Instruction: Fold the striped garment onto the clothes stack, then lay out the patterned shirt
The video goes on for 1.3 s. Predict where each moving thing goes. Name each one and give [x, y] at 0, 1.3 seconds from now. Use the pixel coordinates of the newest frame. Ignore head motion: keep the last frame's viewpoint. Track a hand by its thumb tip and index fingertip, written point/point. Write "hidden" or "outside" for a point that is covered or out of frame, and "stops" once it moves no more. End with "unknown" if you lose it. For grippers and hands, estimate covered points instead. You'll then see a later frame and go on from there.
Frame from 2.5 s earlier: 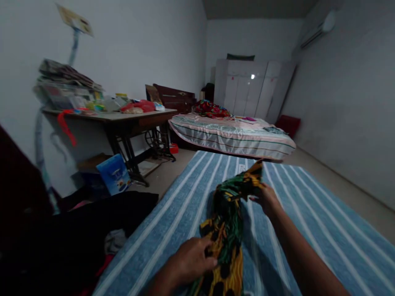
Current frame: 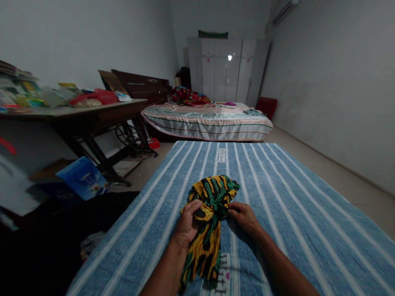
green and yellow patterned shirt: [209, 220] [196, 231]
left hand: [203, 204]/[199, 207] [192, 215]/[196, 207]
right hand: [227, 212]/[224, 210] [205, 181]/[208, 181]

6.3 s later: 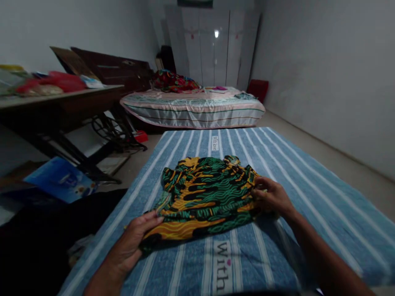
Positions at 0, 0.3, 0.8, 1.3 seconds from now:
left hand: [168, 221]/[168, 211] [170, 223]/[167, 219] [172, 230]/[168, 220] unknown
right hand: [253, 190]/[253, 184] [259, 198]/[260, 201] [263, 206]/[265, 209] [263, 200]/[263, 201]

